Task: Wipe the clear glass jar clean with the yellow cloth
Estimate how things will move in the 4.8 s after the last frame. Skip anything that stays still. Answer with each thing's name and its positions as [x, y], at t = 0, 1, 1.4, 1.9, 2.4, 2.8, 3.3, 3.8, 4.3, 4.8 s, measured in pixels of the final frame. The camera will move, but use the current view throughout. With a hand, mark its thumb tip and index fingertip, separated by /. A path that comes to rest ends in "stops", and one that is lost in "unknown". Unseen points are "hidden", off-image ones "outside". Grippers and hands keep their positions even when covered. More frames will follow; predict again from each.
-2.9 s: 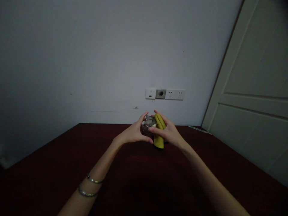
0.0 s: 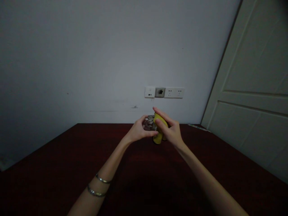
left hand: [159, 133]/[154, 120] [157, 139]/[154, 118] [156, 139]/[153, 116] [156, 141]/[155, 116] [153, 137]/[153, 118] [158, 139]/[156, 119] [157, 126]/[155, 123] [152, 141]/[148, 112] [155, 140]/[151, 116] [155, 139]/[154, 115]
right hand: [156, 120]/[153, 110] [160, 115]/[155, 109] [156, 118]/[153, 111] [154, 120]/[151, 113] [149, 126]/[145, 116] [161, 114]/[153, 112] [148, 137]/[156, 107] [153, 125]/[158, 109] [156, 119]/[154, 110] [159, 118]/[154, 110]

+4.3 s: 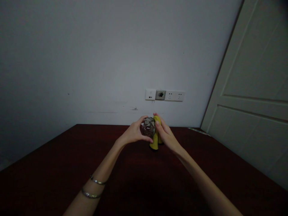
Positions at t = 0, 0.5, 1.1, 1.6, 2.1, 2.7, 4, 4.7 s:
left hand: [154, 143]/[151, 118] [154, 142]/[153, 118] [152, 142]/[154, 120] [154, 140]/[151, 119] [155, 140]/[150, 118] [157, 143]/[155, 124] stops
right hand: [155, 122]/[154, 113] [158, 121]/[153, 113] [154, 121]/[150, 115] [152, 125]/[148, 116] [154, 123]/[151, 115] [160, 118]/[155, 114] [149, 129]/[145, 123] [154, 124]/[151, 118]

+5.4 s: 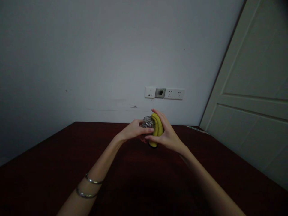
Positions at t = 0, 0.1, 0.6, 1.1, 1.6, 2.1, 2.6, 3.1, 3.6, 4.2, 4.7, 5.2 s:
left hand: [155, 131]/[152, 130] [152, 132]/[152, 127] [152, 141]/[151, 119] [154, 139]/[150, 119] [154, 140]/[151, 115] [150, 138]/[151, 116] [151, 139]/[152, 117] [153, 135]/[152, 117] [154, 135]/[153, 123] [156, 134]/[154, 127] [152, 133]/[150, 120] [152, 135]/[151, 122]
right hand: [146, 138]/[152, 109] [146, 137]/[153, 109] [148, 127]/[153, 112] [159, 117]/[151, 112] [156, 119]/[152, 116] [151, 124]/[147, 119] [150, 126]/[146, 120] [150, 126]/[145, 120] [149, 127]/[145, 121] [154, 123]/[151, 117] [149, 126]/[144, 121] [151, 126]/[146, 121]

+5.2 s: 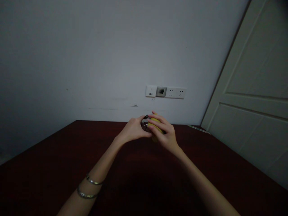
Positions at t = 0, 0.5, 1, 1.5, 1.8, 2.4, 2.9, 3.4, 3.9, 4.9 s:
clear glass jar: [146, 124] [149, 121] [153, 123] [150, 124] [147, 122] [148, 127] [151, 129] [152, 130] [149, 128] [149, 127]
yellow cloth: [156, 126] [160, 127] [162, 127] [158, 128] [157, 127] [158, 126] [159, 132] [159, 135] [158, 133] [158, 133]
left hand: [153, 135]/[152, 122] [155, 131]/[153, 128] [153, 136]/[154, 126] [154, 141]/[153, 114] [153, 137]/[150, 112] [154, 140]/[156, 117] [154, 145]/[156, 118] [154, 146]/[156, 117] [151, 140]/[153, 116] [155, 141]/[155, 123]
right hand: [152, 126]/[147, 121] [157, 127]/[156, 109] [151, 132]/[159, 109] [150, 126]/[155, 110] [150, 129]/[151, 112] [153, 126]/[148, 120] [154, 122]/[149, 118] [155, 118]/[151, 116] [152, 124]/[148, 119] [158, 119]/[153, 115]

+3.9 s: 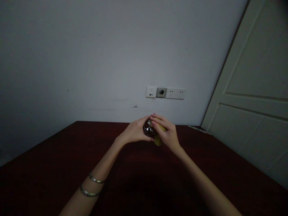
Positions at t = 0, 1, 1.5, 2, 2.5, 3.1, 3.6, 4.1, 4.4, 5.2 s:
left hand: [152, 140]/[153, 117] [156, 141]/[156, 124] [157, 140]/[156, 123] [156, 138]/[156, 122] [156, 138]/[155, 121] [156, 139]/[156, 124] [157, 133]/[155, 127] [153, 143]/[153, 115] [155, 142]/[154, 115] [155, 138]/[154, 116]
right hand: [153, 124]/[149, 119] [159, 119]/[154, 116] [157, 125]/[152, 120] [153, 127]/[148, 122] [153, 125]/[149, 121] [159, 120]/[153, 117] [147, 140]/[155, 111] [150, 133]/[159, 109] [149, 129]/[156, 110] [158, 121]/[154, 112]

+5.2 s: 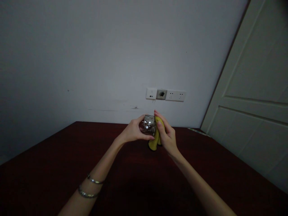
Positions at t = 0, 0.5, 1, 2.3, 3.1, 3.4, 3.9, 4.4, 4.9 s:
clear glass jar: [148, 125] [149, 127] [149, 130] [152, 130] [150, 124] [148, 126] [147, 126] [151, 129] [151, 125]
yellow cloth: [157, 133] [159, 134] [159, 131] [160, 135] [158, 131] [156, 125] [154, 125] [159, 134] [158, 129]
left hand: [154, 140]/[153, 118] [153, 142]/[154, 118] [153, 142]/[155, 119] [159, 141]/[156, 127] [158, 136]/[156, 124] [156, 137]/[153, 124] [155, 136]/[152, 124] [158, 142]/[155, 126] [157, 132]/[156, 130]
right hand: [158, 123]/[154, 114] [158, 123]/[153, 117] [154, 127]/[150, 121] [157, 121]/[152, 119] [157, 124]/[153, 119] [152, 128]/[147, 123] [151, 129]/[146, 124] [161, 119]/[153, 117] [146, 144]/[153, 112]

